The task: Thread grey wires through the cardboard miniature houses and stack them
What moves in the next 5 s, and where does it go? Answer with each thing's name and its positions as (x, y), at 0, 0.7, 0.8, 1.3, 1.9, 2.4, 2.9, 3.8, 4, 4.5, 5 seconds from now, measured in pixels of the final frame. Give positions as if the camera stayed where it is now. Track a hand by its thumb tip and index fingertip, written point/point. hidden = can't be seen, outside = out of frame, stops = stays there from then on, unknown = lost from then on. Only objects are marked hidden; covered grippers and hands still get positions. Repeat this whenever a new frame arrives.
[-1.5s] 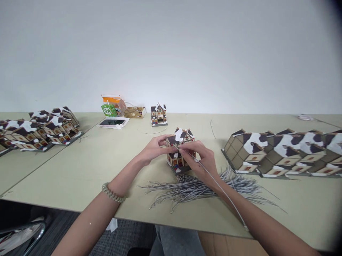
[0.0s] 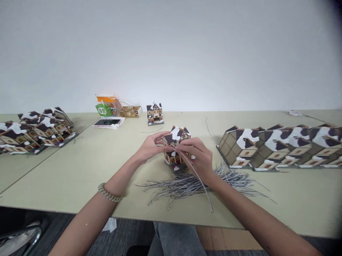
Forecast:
grey wire: (197, 174) (192, 168) (191, 168) (197, 163) (197, 150) (191, 142) (192, 143) (189, 143) (186, 142) (182, 139) (181, 138)
left hand: (174, 150)/(172, 133) (179, 154)/(180, 142) (180, 153)/(181, 149) (179, 147)/(181, 148) (175, 142)/(175, 143) (172, 140)/(172, 140) (174, 142)/(175, 144) (173, 142)/(171, 144) (173, 141)/(173, 137) (172, 141)/(172, 142) (172, 140)/(171, 142)
right hand: (179, 149)/(175, 150) (175, 143)/(173, 145) (176, 142)/(173, 144) (176, 142)/(174, 146) (179, 144)/(178, 141) (186, 141)/(183, 142) (186, 141)/(184, 142) (183, 141)/(179, 142) (181, 141)/(177, 140) (182, 138)/(178, 138) (178, 140)/(176, 137)

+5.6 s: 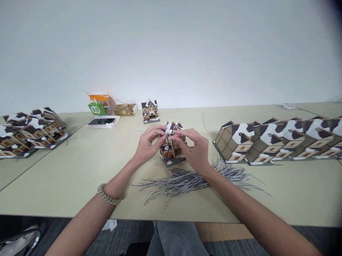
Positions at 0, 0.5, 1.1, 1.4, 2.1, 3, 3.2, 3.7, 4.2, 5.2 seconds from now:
left hand: (166, 137)/(167, 138) (167, 139)/(168, 139) (169, 137)/(172, 137) (168, 138)/(170, 139) (165, 134)/(165, 133) (165, 132)/(168, 129) (166, 132)/(169, 130) (164, 134)/(166, 132) (162, 134)/(165, 135) (160, 136)/(165, 139)
right hand: (174, 137)/(172, 135) (171, 139)/(170, 133) (172, 138)/(171, 136) (175, 137)/(174, 136) (174, 135)/(176, 126) (166, 145)/(174, 125) stops

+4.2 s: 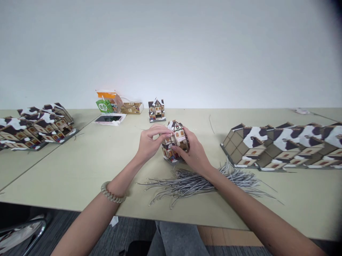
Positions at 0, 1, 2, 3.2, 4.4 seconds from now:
left hand: (171, 134)/(174, 135) (168, 135)/(174, 139) (170, 135)/(173, 129) (168, 138)/(168, 135) (172, 132)/(168, 130)

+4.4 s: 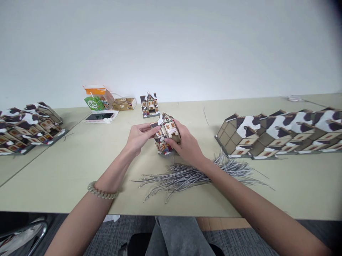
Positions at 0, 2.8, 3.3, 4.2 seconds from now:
cardboard miniature house: (166, 134) (38, 147) stops
cardboard miniature house: (237, 137) (237, 137) (241, 134) (202, 115)
left hand: (163, 127)/(160, 125) (73, 137)/(53, 118) (263, 145)/(229, 106) (202, 113)/(196, 96)
right hand: (166, 139)/(172, 119) (164, 148)/(165, 127) (167, 147)/(164, 139) (173, 158)/(174, 158)

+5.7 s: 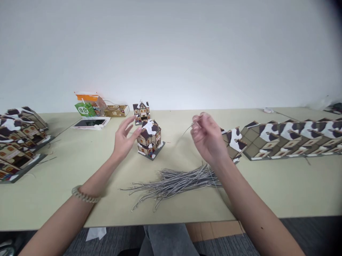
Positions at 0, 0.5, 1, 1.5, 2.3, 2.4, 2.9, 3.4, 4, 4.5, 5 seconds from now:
cardboard miniature house: (150, 139) (150, 139) (150, 139) (150, 139) (157, 140) (161, 143) (164, 146) (165, 147) (165, 147) (167, 150) (166, 151)
grey wire: (186, 131) (167, 136) (168, 132) (183, 139) (208, 139) (210, 143) (213, 149) (213, 149) (212, 154) (197, 163) (196, 163)
left hand: (142, 128)/(138, 115) (153, 136)/(152, 128) (148, 134)/(145, 133) (158, 143)/(157, 143) (156, 141)/(144, 126) (159, 142)/(152, 130) (162, 145)/(160, 135) (162, 146)/(160, 135) (163, 146)/(160, 134) (165, 151)/(162, 135) (165, 151)/(162, 135)
right hand: (200, 115)/(201, 119) (190, 119)/(191, 123) (199, 116)/(199, 119) (162, 145)/(162, 144) (167, 139)/(166, 140) (168, 139)/(168, 140) (170, 140)/(168, 141) (171, 139)/(169, 141) (170, 140)/(168, 142) (165, 143)/(165, 145) (166, 143)/(165, 145)

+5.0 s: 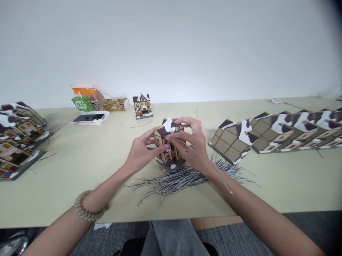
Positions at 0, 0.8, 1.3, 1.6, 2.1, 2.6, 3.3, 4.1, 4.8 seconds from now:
grey wire: (203, 158) (192, 167) (195, 148) (194, 148) (195, 148) (188, 148) (184, 142) (173, 148) (171, 144)
left hand: (168, 146)/(165, 128) (172, 150)/(175, 150) (164, 141)/(166, 140) (164, 138)/(166, 140) (164, 141)/(166, 143) (163, 141)/(165, 141) (161, 140)/(162, 138) (161, 140)/(160, 143) (162, 141)/(163, 139)
right hand: (169, 137)/(169, 139) (166, 141)/(162, 144) (166, 140)/(164, 134) (168, 141)/(164, 142) (172, 139)/(169, 139) (169, 139)/(164, 142) (170, 136)/(167, 140) (164, 141)/(162, 143) (165, 138)/(162, 142)

